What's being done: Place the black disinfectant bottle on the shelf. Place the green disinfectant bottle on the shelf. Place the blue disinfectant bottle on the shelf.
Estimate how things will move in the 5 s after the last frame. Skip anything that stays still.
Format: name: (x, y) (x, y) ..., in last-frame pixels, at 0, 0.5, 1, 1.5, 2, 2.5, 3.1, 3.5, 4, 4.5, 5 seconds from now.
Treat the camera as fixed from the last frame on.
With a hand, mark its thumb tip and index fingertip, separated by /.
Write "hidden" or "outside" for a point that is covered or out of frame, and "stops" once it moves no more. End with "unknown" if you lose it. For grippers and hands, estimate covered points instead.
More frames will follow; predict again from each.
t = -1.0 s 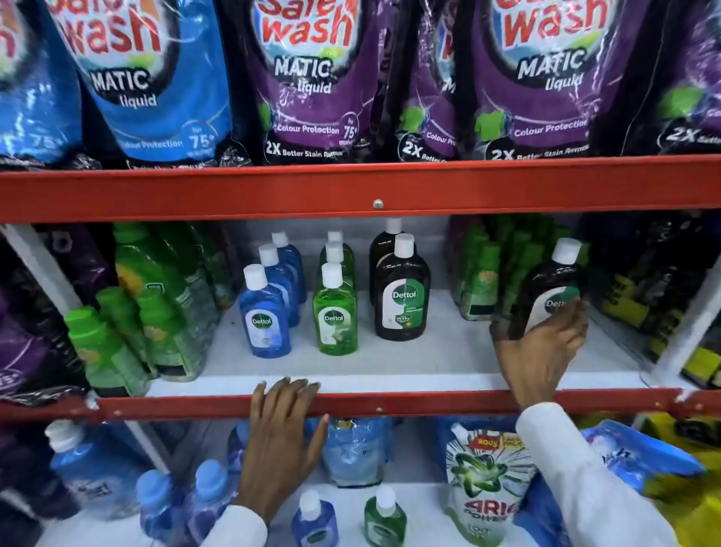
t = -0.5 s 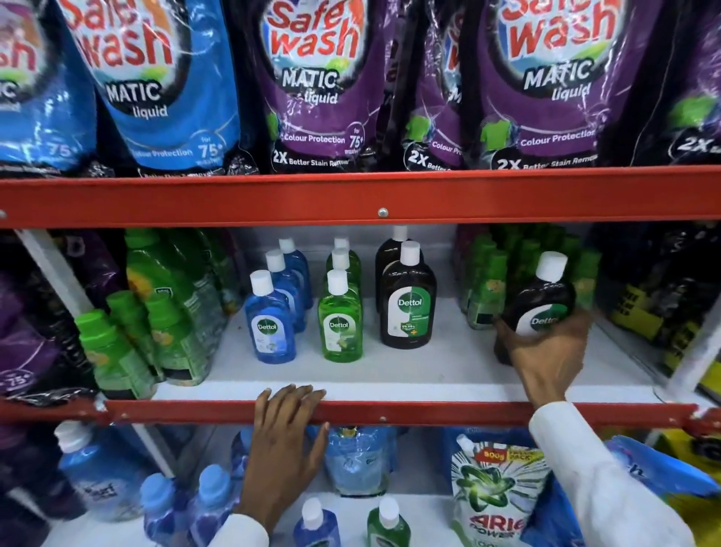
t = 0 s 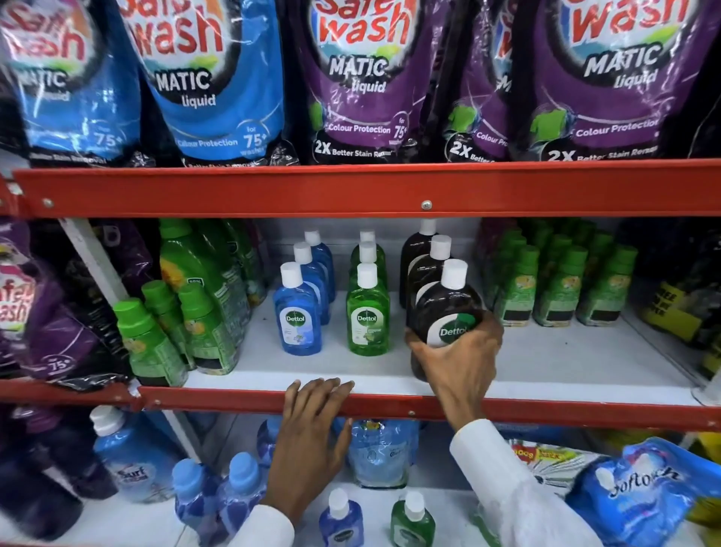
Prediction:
green Dettol disinfectant bottle: (412, 524) (412, 524) (410, 521) (363, 342) (360, 337) stops
blue Dettol disinfectant bottle: (341, 523) (341, 523) (341, 523) (341, 523) (341, 523) (341, 523) (331, 508) (286, 357) (287, 335) (287, 337) (293, 335)
left hand: (348, 422)/(350, 386) (348, 425)/(348, 385) (314, 426)/(320, 383) (307, 431)/(315, 385) (307, 434)/(314, 384) (266, 428)/(270, 384) (237, 428)/(245, 384) (239, 422)/(248, 385) (238, 429)/(248, 384) (248, 383)/(251, 351) (279, 369)/(274, 353)
right hand: (404, 333)/(473, 314) (432, 457)/(445, 428) (404, 528)/(409, 499) (358, 334)/(380, 303) (355, 328)/(368, 299) (363, 452)/(360, 427) (322, 517)/(331, 483) (270, 348)/(291, 318) (274, 320)/(294, 302) (292, 371)/(310, 342) (310, 363)/(309, 353)

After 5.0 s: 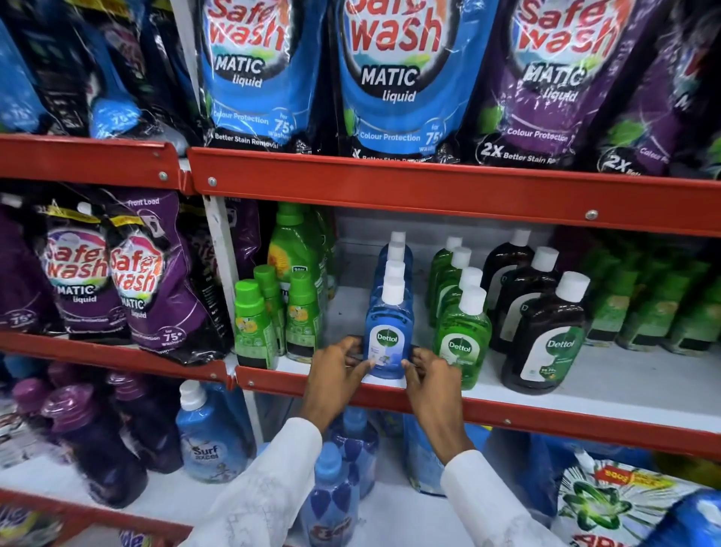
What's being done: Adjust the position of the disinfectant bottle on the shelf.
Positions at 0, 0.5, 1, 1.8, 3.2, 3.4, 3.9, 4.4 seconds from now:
left hand: (374, 364)/(366, 347) (372, 360)/(362, 344) (373, 361)/(362, 344) (436, 375)/(429, 348) (463, 378)/(469, 369) (527, 384)/(516, 360) (530, 371)/(512, 359) (535, 376)/(515, 356)
right hand: (406, 361)/(403, 350) (406, 361)/(404, 352) (408, 362)/(407, 353) (470, 373)/(485, 357) (562, 390)/(567, 383) (580, 381)/(582, 355) (565, 383)/(564, 366) (570, 383)/(570, 363)

